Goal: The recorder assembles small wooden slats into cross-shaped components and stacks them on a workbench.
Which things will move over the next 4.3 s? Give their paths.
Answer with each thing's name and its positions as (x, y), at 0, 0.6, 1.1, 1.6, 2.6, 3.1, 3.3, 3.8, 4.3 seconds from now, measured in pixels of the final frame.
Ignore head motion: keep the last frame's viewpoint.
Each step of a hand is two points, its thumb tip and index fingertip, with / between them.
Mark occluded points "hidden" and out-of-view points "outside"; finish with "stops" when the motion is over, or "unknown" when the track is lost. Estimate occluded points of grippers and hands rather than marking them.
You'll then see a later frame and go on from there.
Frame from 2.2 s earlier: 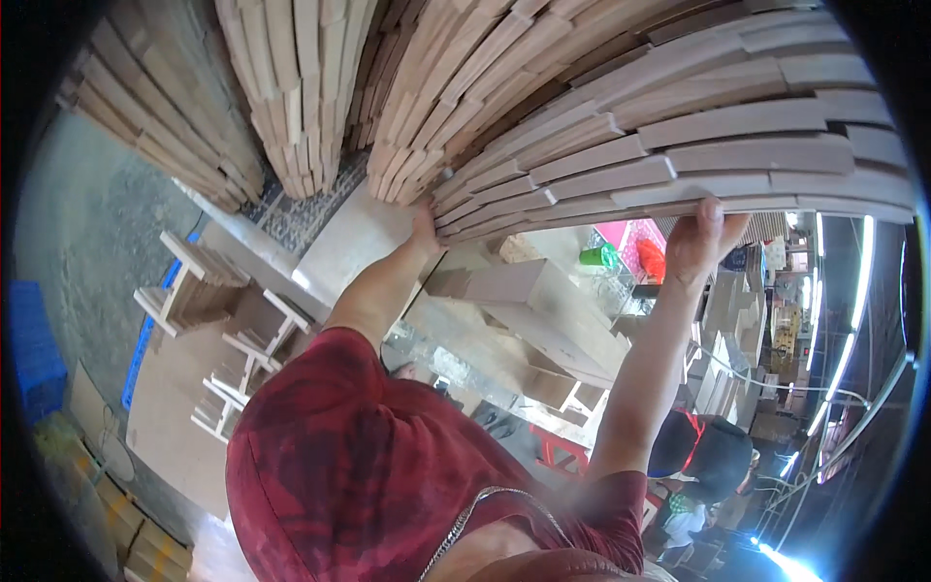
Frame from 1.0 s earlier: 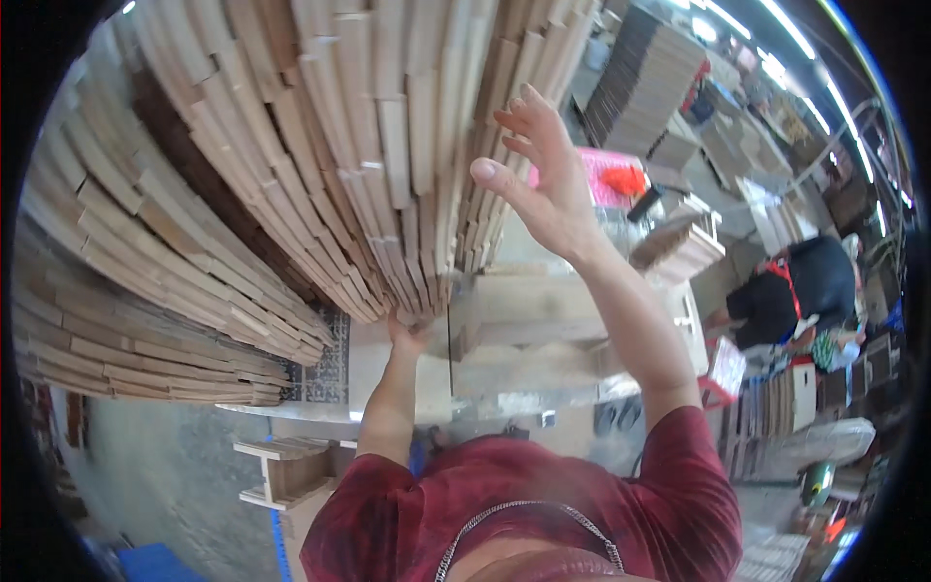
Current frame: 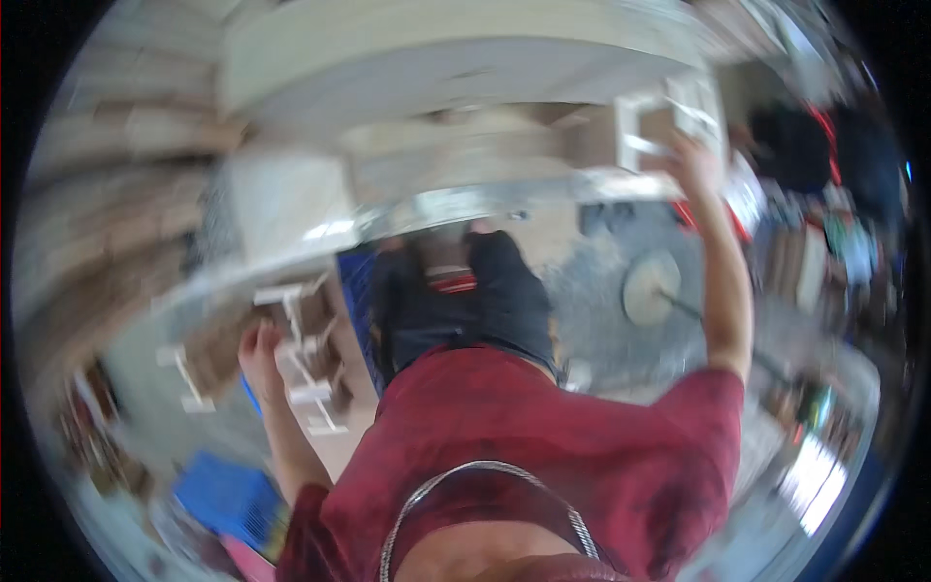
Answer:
H-shaped wooden piece: hidden (317, 380) (400, 455) (534, 336) (477, 325) (471, 291) (476, 300) (448, 285) (281, 257)
H-shaped wooden piece: hidden (611, 213) (488, 246) (506, 237) (468, 258) (476, 241) (484, 240) (447, 232) (281, 188)
left hand: (265, 322)/(266, 321) (305, 348)/(297, 348) (377, 390)/(367, 374) (498, 297)/(496, 282) (467, 282)/(471, 264) (470, 260)/(471, 249) (464, 270)/(472, 264) (452, 261)/(456, 251) (293, 218)/(289, 205)
right hand: (673, 161)/(675, 141) (611, 250)/(594, 229) (504, 303)/(491, 293) (519, 271)/(509, 255) (482, 282)/(474, 273) (475, 243)/(476, 250) (485, 240)/(484, 252) (473, 268)/(453, 247) (538, 239)/(542, 248)

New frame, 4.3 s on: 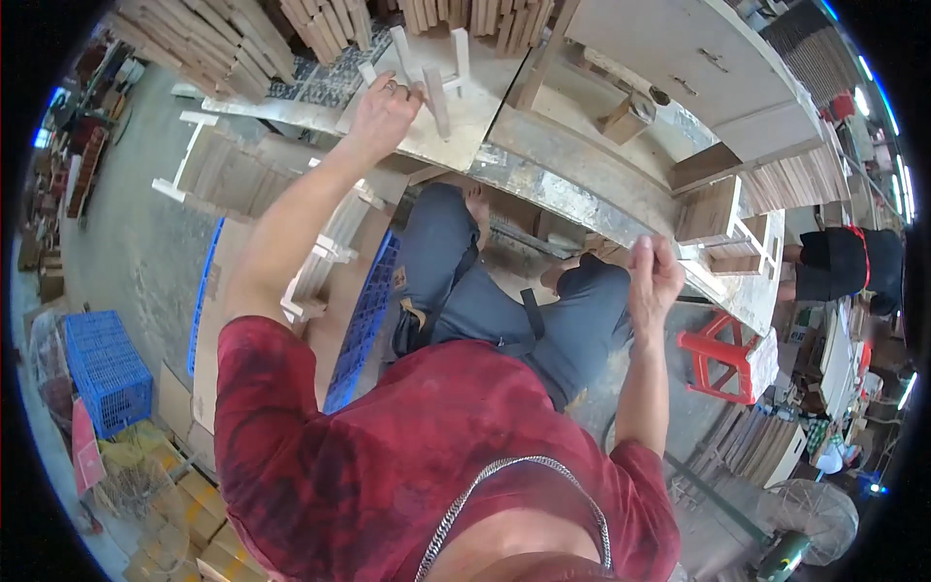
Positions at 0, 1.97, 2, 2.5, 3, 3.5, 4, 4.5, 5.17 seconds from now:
H-shaped wooden piece: (416, 84) (435, 93) stops
H-shaped wooden piece: hidden (536, 257) (538, 258) (550, 253) (568, 266) (552, 226) (537, 224) (546, 195) (624, 114)
H-shaped wooden piece: hidden (532, 235) (534, 238) (544, 248) (553, 254) (543, 216) (538, 222) (548, 201) (628, 116)
left hand: (413, 106)/(419, 94) (513, 281)/(507, 265) (521, 281)/(515, 267) (542, 269)/(542, 260) (556, 279)/(557, 261) (544, 243)/(544, 229) (534, 230)/(543, 218) (546, 197)/(548, 203) (615, 117)/(599, 110)
right hand: (645, 242)/(642, 257) (540, 278)/(538, 264) (542, 281)/(541, 265) (552, 285)/(549, 269) (564, 269)/(574, 252) (567, 253)/(576, 226) (611, 251)/(608, 255) (599, 257)/(606, 242) (639, 136)/(645, 149)

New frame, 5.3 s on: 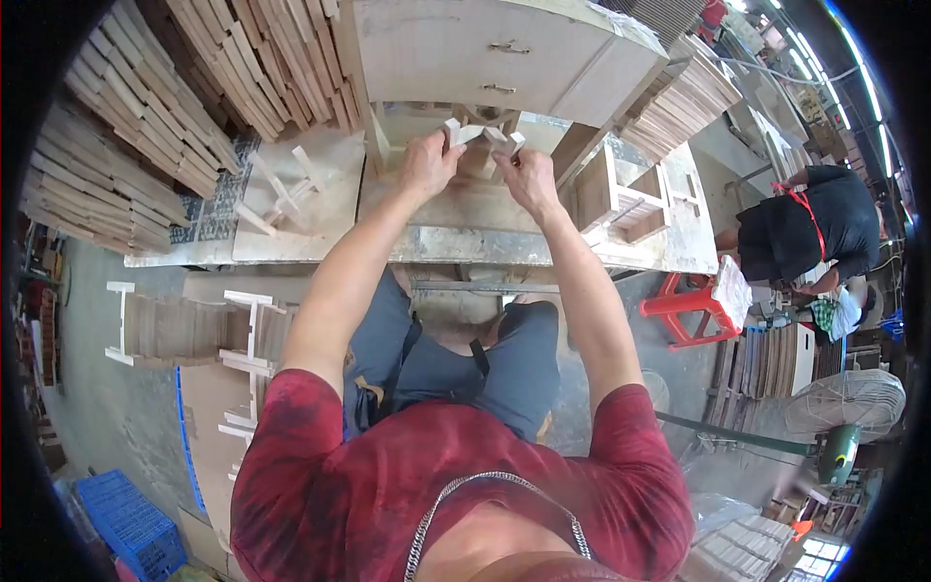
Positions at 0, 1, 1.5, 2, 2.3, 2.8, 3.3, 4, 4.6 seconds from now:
H-shaped wooden piece: (288, 199) (288, 199) (289, 210) (288, 196) (273, 204) (279, 221) stops
H-shaped wooden piece: (284, 192) (284, 192) (290, 207) (290, 193) (278, 199) (291, 213) stops
H-shaped wooden piece: (483, 137) (305, 164) (275, 187) (288, 179) (274, 186) (285, 187) stops
H-shaped wooden piece: (487, 137) (315, 162) (283, 185) (293, 180) (278, 183) (291, 183) stops
H-shaped wooden piece: hidden hidden hidden hidden hidden hidden (255, 463) (210, 413) (412, 341)
H-shaped wooden piece: hidden hidden hidden hidden hidden hidden (630, 207) (444, 280) (408, 315)
left hand: (463, 146)/(450, 143) (241, 201)/(259, 207) (296, 227)/(261, 202) (295, 222)/(280, 212) (269, 240)/(247, 224) (255, 407)/(227, 404) (263, 460)/(261, 462) (223, 424)/(220, 421) (394, 366)/(392, 354)
right hand: (495, 154)/(510, 163) (363, 182)/(356, 164) (308, 172)/(321, 174) (307, 219)/(331, 202) (401, 246)/(402, 222) (666, 206)/(663, 183) (637, 221)/(636, 219) (454, 302)/(451, 294) (433, 347)/(427, 327)

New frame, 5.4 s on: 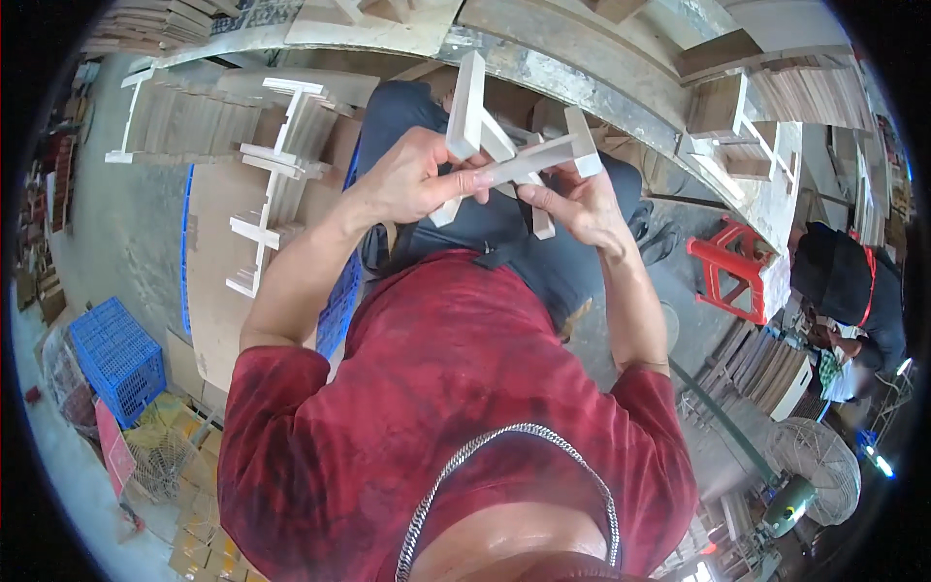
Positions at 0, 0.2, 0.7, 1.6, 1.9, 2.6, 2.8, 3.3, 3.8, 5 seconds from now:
H-shaped wooden piece: (516, 166) (537, 149) (536, 148) (436, 24) outside outside outside outside stops
H-shaped wooden piece: (503, 150) (520, 134) (522, 139) (461, 22) outside outside outside outside stops
left hand: (490, 177)/(497, 170) (499, 161)/(503, 153) (510, 163)/(515, 144) (397, 62)/(397, 25) (337, 15)/outside (368, 19)/outside (383, 12)/outside (366, 27)/(313, 16) (407, 218)/(400, 219) (511, 54)/(517, 35)
right hand: (524, 191)/(525, 154) (537, 183)/(539, 151) (528, 176)/(528, 152) (506, 26)/(504, 13) outside outside outside (433, 26)/outside (623, 132)/(630, 122) (498, 169)/(498, 168)

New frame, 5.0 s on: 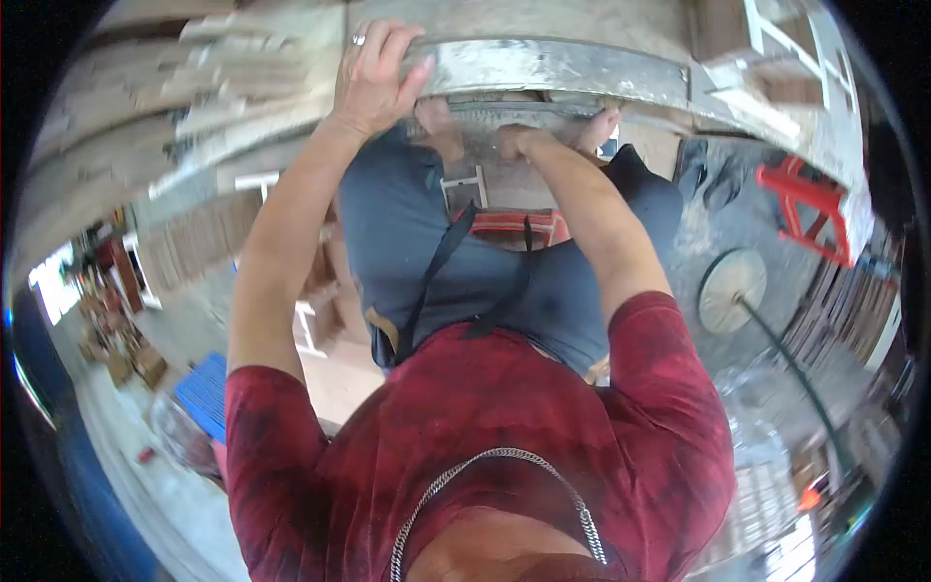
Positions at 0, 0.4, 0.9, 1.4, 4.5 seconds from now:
H-shaped wooden piece: (463, 188) (463, 188) (463, 188) hidden (441, 173)
left hand: (431, 62)/(424, 36) (452, 78)/(435, 37) (471, 64)/(450, 29) (459, 47)/(445, 24) (427, 201)/(414, 183)
right hand: (513, 163)/(515, 160) (491, 190)/(488, 186) (482, 189)/(488, 185) (557, 204)/(570, 191) unknown

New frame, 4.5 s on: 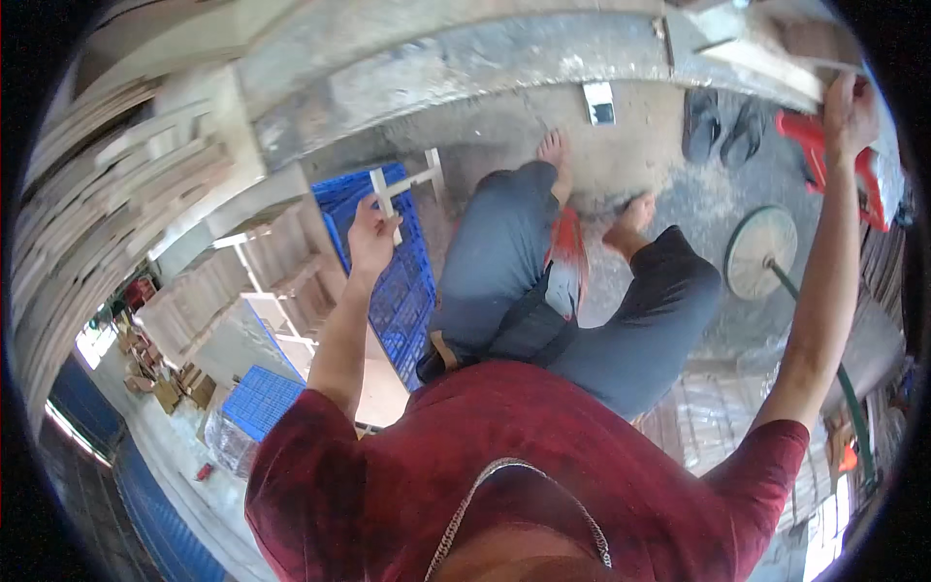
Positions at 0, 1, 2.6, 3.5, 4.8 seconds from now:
H-shaped wooden piece: (409, 185) (385, 267) (410, 337) (434, 297) (141, 305)
H-shaped wooden piece: hidden hidden (382, 383) (402, 318) (137, 293)
left hand: (399, 219)/(382, 202) (273, 295)/(325, 295) (343, 383)/(372, 359) (392, 362)/(401, 330) (181, 347)/(147, 374)

